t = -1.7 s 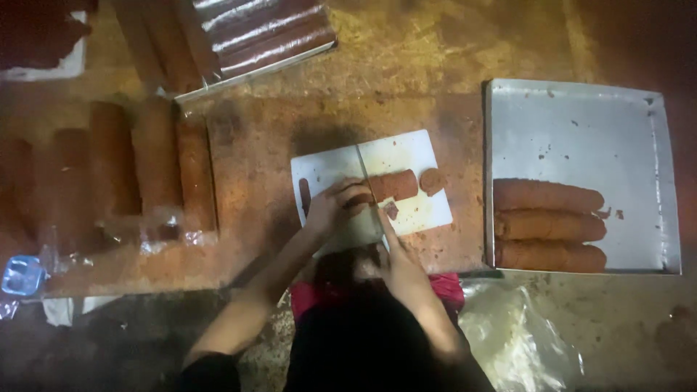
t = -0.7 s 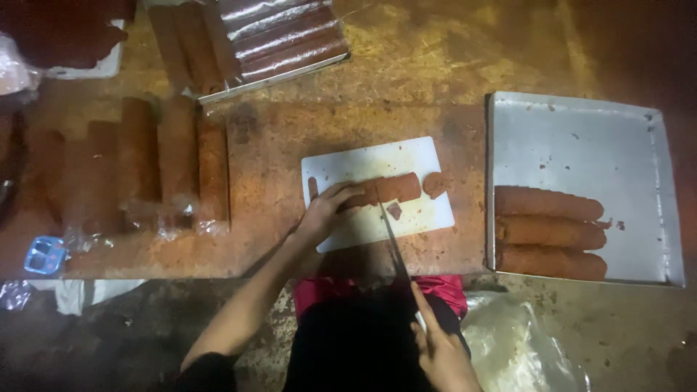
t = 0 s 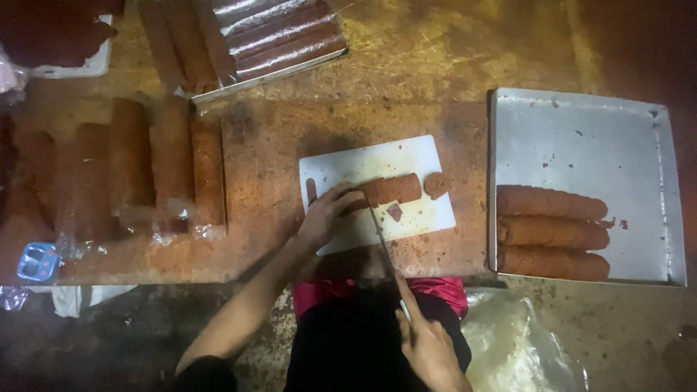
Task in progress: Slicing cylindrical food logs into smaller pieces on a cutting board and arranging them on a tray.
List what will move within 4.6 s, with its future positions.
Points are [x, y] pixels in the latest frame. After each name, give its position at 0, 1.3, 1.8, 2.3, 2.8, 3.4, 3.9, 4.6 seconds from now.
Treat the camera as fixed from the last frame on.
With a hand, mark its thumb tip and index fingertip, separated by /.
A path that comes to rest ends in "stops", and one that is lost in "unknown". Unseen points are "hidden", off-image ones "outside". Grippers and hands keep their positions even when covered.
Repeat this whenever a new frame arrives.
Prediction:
white-handled kitchen knife: [387, 256] [370, 233] [380, 262] [358, 215] [363, 241] [380, 273] [356, 241] [348, 223]
left hand: [343, 214]/[363, 198] [356, 208]/[361, 200] [348, 213]/[353, 205] [349, 211]/[353, 204] [348, 213]/[349, 197] [339, 218]/[338, 198] [338, 214]/[342, 209] [339, 210]/[342, 200]
right hand: [399, 317]/[401, 275] [380, 285]/[382, 250] [397, 319]/[397, 278] [366, 263]/[366, 227] [379, 298]/[379, 259] [398, 326]/[395, 281] [377, 295]/[374, 255] [364, 273]/[360, 236]

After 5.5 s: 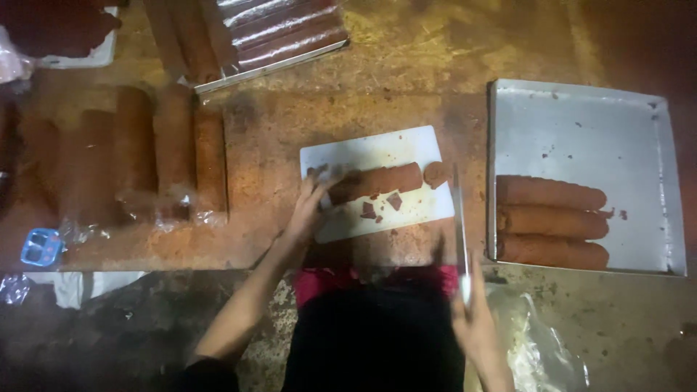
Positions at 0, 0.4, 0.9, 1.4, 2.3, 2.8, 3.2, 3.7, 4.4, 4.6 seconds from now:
white-handled kitchen knife: [461, 237] [457, 173] stops
round cake end slice: [436, 174] [436, 174] [436, 174] [436, 174] [436, 174] [436, 174] [436, 174] [432, 173] [426, 172] [421, 171]
left hand: [342, 207]/[339, 179] [370, 225]/[370, 207] [376, 215]/[376, 202] [374, 212]/[373, 203] [370, 203]/[353, 159] [380, 209]/[356, 167] [369, 196]/[356, 165] [391, 210]/[400, 157] [397, 195]/[394, 189] [397, 192]/[393, 187]
right hand: [456, 299]/[473, 257] [443, 233]/[457, 211] [399, 206]/[397, 203] [394, 205]/[395, 201] [392, 198]/[399, 200] [393, 189]/[393, 164] [388, 197]/[387, 168] [436, 188]/[433, 151] [426, 193]/[418, 162] [423, 191]/[414, 159]

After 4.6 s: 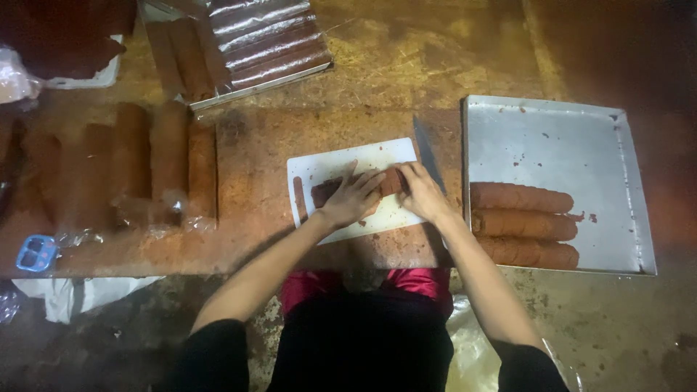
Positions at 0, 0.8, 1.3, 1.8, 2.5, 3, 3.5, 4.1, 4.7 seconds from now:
brown cake roll: [360, 187] [361, 187] [361, 187] [362, 188] [587, 202] [572, 241] [589, 239] [591, 222] [591, 222]
clear plastic wrapper: [169, 207] [169, 207] [169, 207] [169, 207] [169, 207] [169, 207] [169, 207] [169, 207] [177, 178]
left hand: [380, 199]/[375, 194] [371, 204]/[373, 188] [371, 195]/[369, 179] [361, 206]/[349, 179] [552, 205]/[577, 183] [569, 230]/[568, 228] [602, 239]/[592, 225] [615, 212]/[619, 194] [199, 158]/[151, 140]
right hand: [404, 198]/[394, 168] [377, 207]/[378, 172] [379, 202]/[379, 178] [381, 202]/[376, 175] [576, 221]/[614, 197] [588, 245]/[595, 243] [593, 255]/[597, 243] [610, 254]/[645, 247] [491, 302]/[505, 280]

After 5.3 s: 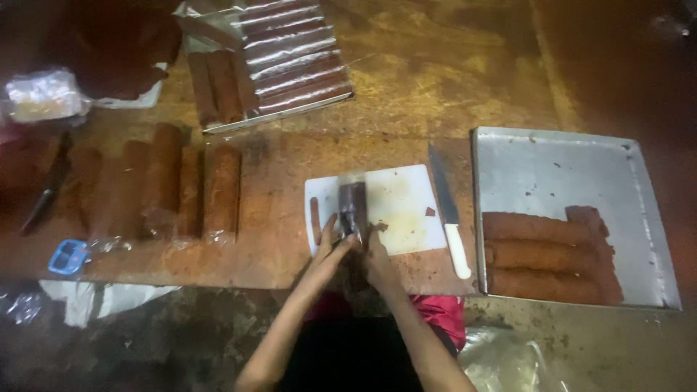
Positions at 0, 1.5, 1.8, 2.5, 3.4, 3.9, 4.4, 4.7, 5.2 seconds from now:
white-handled kitchen knife: [448, 211] [448, 211] [448, 211] [465, 208] [414, 228] [406, 183] [416, 262] [417, 258] [396, 183]
brown cake roll: [353, 223] [448, 213] [375, 210] stops
left hand: [352, 232]/[333, 213] [472, 215]/[472, 195] [395, 227]/[387, 190] [384, 226]/[382, 199] [405, 218]/[408, 203] [407, 216]/[410, 201] [405, 219]/[406, 203] [396, 216]/[400, 200] [396, 219]/[398, 201]

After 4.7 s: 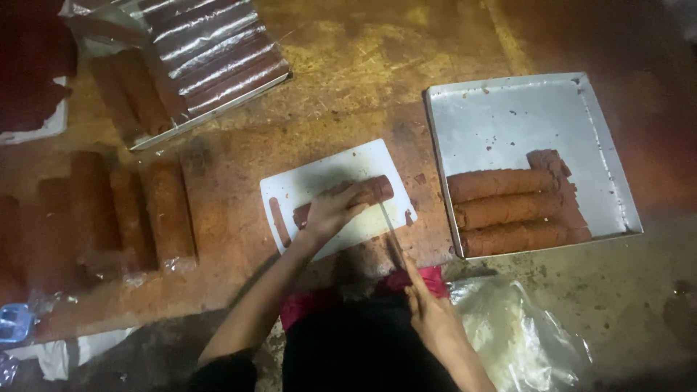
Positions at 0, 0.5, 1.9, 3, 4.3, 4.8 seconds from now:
white-handled kitchen knife: [396, 245] [361, 172] [359, 204] [340, 181] [360, 242] [351, 231]
left hand: [368, 205]/[370, 186] [369, 206]/[368, 187] [360, 208]/[359, 192] [352, 210]/[349, 196] [343, 220]/[341, 204] [343, 217]/[341, 206]
right hand: [412, 296]/[409, 258] [372, 224]/[369, 191] [369, 250]/[366, 212] [355, 233]/[352, 194] [377, 296]/[375, 257] [366, 284]/[367, 255]

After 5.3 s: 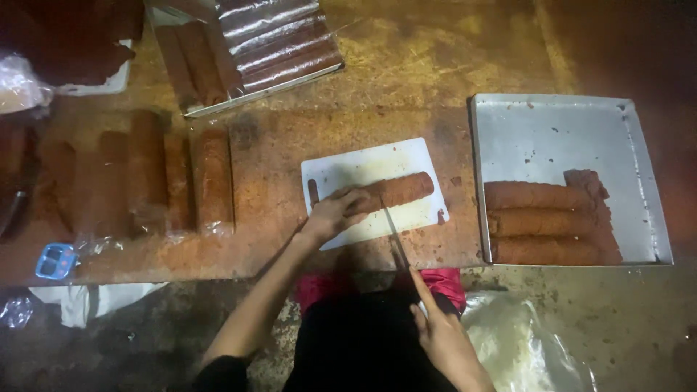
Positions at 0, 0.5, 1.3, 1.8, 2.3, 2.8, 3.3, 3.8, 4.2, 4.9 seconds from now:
white-handled kitchen knife: [401, 250] [386, 233] [387, 264] [378, 242] [353, 199] [381, 252] [349, 205] [367, 254] [453, 204] [450, 183]
brown cake roll: [381, 195] [382, 194] [383, 195] [383, 195] [382, 195] [385, 195] [381, 193] [384, 195] [387, 194] [434, 192]
left hand: [365, 216]/[368, 197] [368, 214]/[368, 197] [365, 216]/[366, 195] [357, 217]/[357, 199] [351, 209]/[354, 194] [349, 219]/[347, 200] [345, 217]/[349, 205] [351, 215]/[346, 194] [359, 222]/[352, 188] [407, 210]/[403, 177]
right hand: [414, 309]/[413, 266] [397, 287]/[397, 246] [401, 315]/[399, 275] [391, 297]/[391, 258] [363, 244]/[360, 208] [397, 312]/[396, 270] [362, 257]/[360, 221] [374, 298]/[373, 273] [447, 257]/[457, 241] [463, 216]/[470, 182]

